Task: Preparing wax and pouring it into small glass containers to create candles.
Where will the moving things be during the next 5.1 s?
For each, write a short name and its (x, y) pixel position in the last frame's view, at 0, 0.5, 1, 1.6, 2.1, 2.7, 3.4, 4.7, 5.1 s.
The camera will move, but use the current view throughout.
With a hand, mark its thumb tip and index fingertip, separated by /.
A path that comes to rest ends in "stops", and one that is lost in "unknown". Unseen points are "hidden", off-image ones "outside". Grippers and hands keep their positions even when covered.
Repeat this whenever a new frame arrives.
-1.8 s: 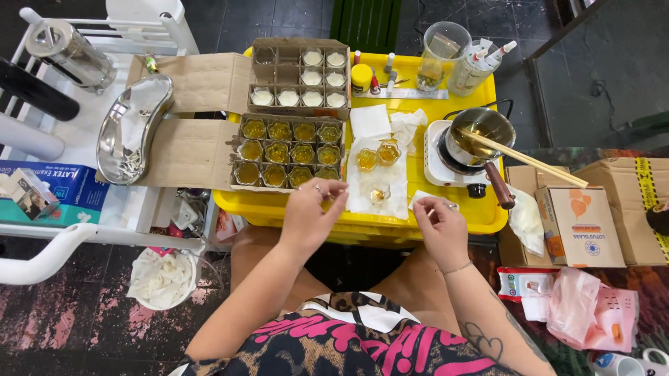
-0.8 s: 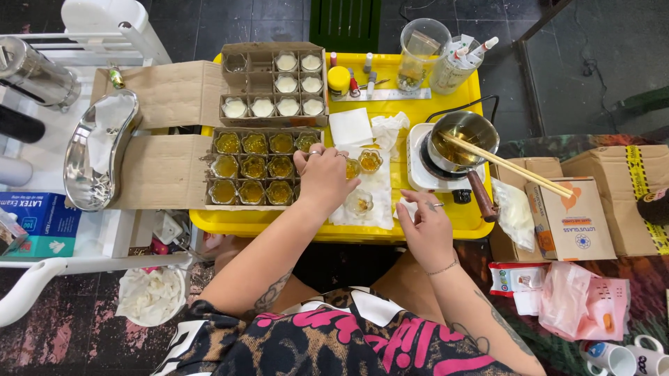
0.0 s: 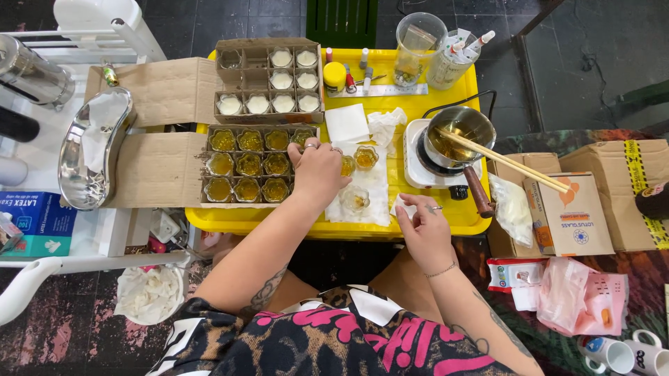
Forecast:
small faceted glass of yellow wax: (347, 166) (346, 166) (345, 166) (346, 164) (310, 122) (248, 72) (258, 71) hidden hidden
left hand: (347, 182)/(335, 165) (347, 183)/(331, 164) (345, 184)/(332, 166) (345, 182)/(333, 162) (316, 144)/(293, 123) (258, 93)/(225, 76) (265, 88)/(239, 73) (264, 89)/(248, 79) (256, 84)/(250, 79)
right hand: (397, 210)/(401, 198) (396, 210)/(401, 199) (397, 211)/(401, 198) (397, 211)/(402, 197) (397, 211)/(403, 197) (398, 213)/(402, 198) (398, 212)/(403, 197) (385, 195)/(386, 184) (385, 196)/(387, 185)

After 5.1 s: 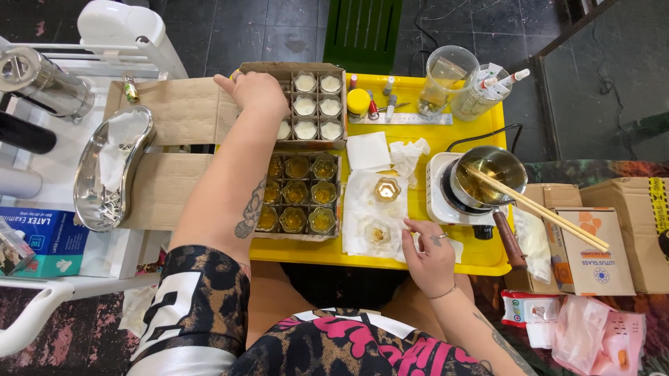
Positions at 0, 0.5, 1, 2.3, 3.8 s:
small faceted glass of yellow wax: (387, 189) (387, 189) (387, 189) (382, 187) (254, 108)
left hand: (273, 107)/(266, 102) (299, 89)/(277, 91) (389, 201)/(380, 173) (378, 204)/(374, 179) (262, 123)/(243, 104)

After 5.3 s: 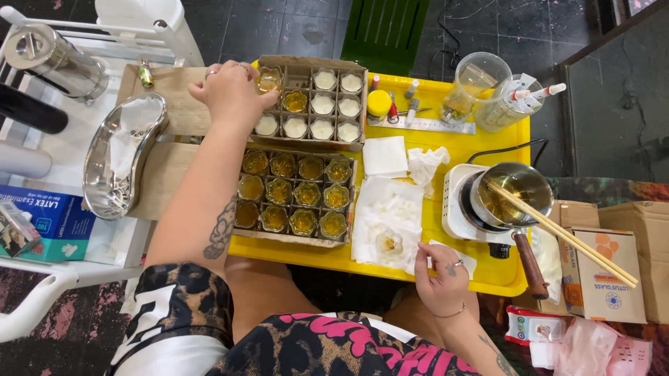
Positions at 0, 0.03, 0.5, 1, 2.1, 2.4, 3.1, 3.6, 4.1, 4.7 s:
small faceted glass of yellow wax: (268, 81) (265, 83) (266, 94) (267, 99) stops
small clear faceted glass with dried petals: (388, 243) (388, 243) (388, 243) (388, 243) (388, 243) (388, 243) (388, 243) (393, 243) (394, 251) (401, 227)
left hand: (275, 96)/(254, 80) (274, 98)/(253, 82) (275, 107)/(254, 93) (277, 110)/(255, 98) (280, 110)/(252, 97) (280, 110)/(252, 102) (359, 231)/(351, 180) (396, 264)/(384, 232) (391, 267)/(393, 240) (399, 244)/(395, 216)
right hand: (421, 251)/(422, 244) (421, 251)/(422, 245) (419, 254)/(422, 248) (420, 255)/(421, 249) (417, 255)/(421, 249) (417, 252)/(422, 248) (426, 252)/(426, 245) (430, 253)/(430, 245) (431, 256)/(432, 247) (434, 268)/(431, 261)

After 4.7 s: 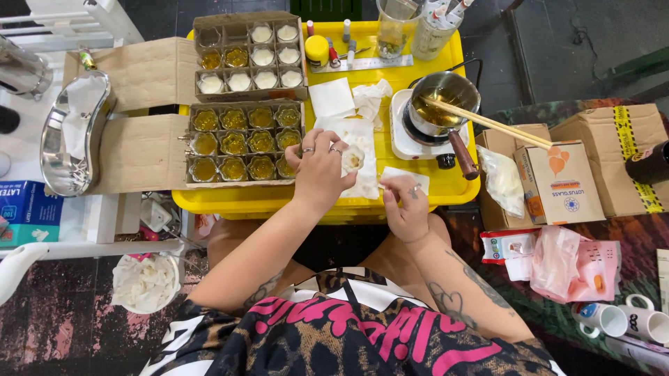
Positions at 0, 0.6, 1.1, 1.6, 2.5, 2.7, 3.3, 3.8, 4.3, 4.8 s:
small clear faceted glass with dried petals: (352, 159) (354, 159) (357, 163) (358, 162) (355, 131) (352, 133) stops
pair of wooden chopsticks: (488, 123) (488, 123) (488, 123) (488, 123) (495, 107) (502, 111) (496, 102) (508, 110) (498, 114) (488, 121)
left hand: (354, 176)/(345, 149) (356, 176)/(344, 151) (356, 179)/(352, 152) (357, 179)/(354, 153) (360, 148)/(346, 125) (357, 146)/(343, 124) (390, 151)/(374, 124) (462, 130)/(478, 150) (459, 128)/(467, 145) (446, 148)/(455, 163)
right hand: (386, 189)/(383, 183) (496, 218)/(475, 212) (496, 213)/(476, 209) (515, 171)/(535, 153) (507, 96)/(497, 106) (517, 95)/(505, 109) (505, 89)/(496, 102) (521, 99)/(512, 110) (510, 96)/(499, 114) (496, 109)/(489, 119)

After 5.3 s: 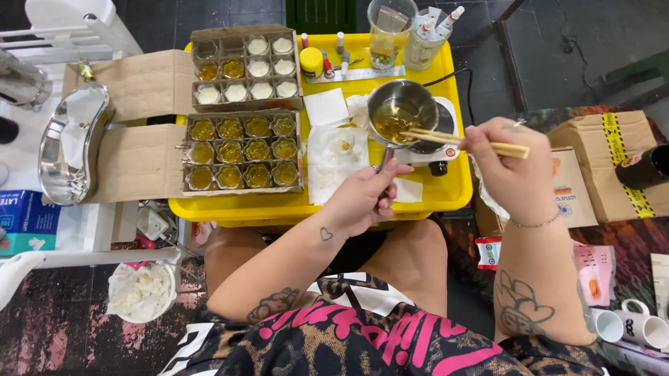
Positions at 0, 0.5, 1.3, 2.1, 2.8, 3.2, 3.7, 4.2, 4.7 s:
pair of wooden chopsticks: (464, 142) (392, 138) (361, 122) (367, 123) (375, 125) (370, 135) (363, 115) (371, 115) (363, 126)
steel saucepan with wooden handle: (401, 113) (332, 114) (308, 118) (309, 115) (307, 113) (307, 113) (312, 115) (315, 117) (316, 119)
left hand: (392, 163)/(410, 172) (332, 167)/(348, 173) (320, 173)/(324, 181) (320, 174)/(322, 181) (319, 171)/(320, 180) (320, 171)/(321, 180) (319, 172)/(329, 176) (319, 175)/(331, 179) (318, 179)/(330, 182)
right hand: (472, 130)/(466, 145) (390, 134)/(388, 143) (360, 124)/(359, 130) (369, 121)/(369, 129) (381, 117)/(378, 129) (374, 124)/(371, 139) (365, 110)/(365, 119) (373, 109)/(372, 121) (372, 117)/(366, 131)

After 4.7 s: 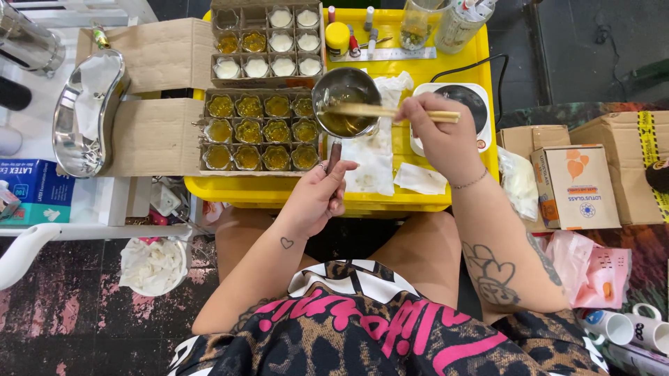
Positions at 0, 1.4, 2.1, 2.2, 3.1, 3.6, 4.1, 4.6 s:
pair of wooden chopsticks: (395, 113) (412, 111) (418, 113) (419, 113) (419, 117) (419, 118) (421, 114) (394, 136)
left hand: (342, 167)/(353, 170) (350, 162)/(349, 167) (351, 161)/(350, 166) (352, 162)/(350, 166) (350, 158)/(349, 162) (350, 159)/(349, 162) (339, 156)/(345, 159) (337, 166)/(345, 167)
right hand: (409, 104)/(400, 118) (430, 107)/(418, 115) (440, 108)/(427, 116) (441, 108)/(428, 116) (441, 112)/(426, 118) (442, 112)/(427, 120) (454, 105)/(433, 118) (395, 132)/(392, 140)

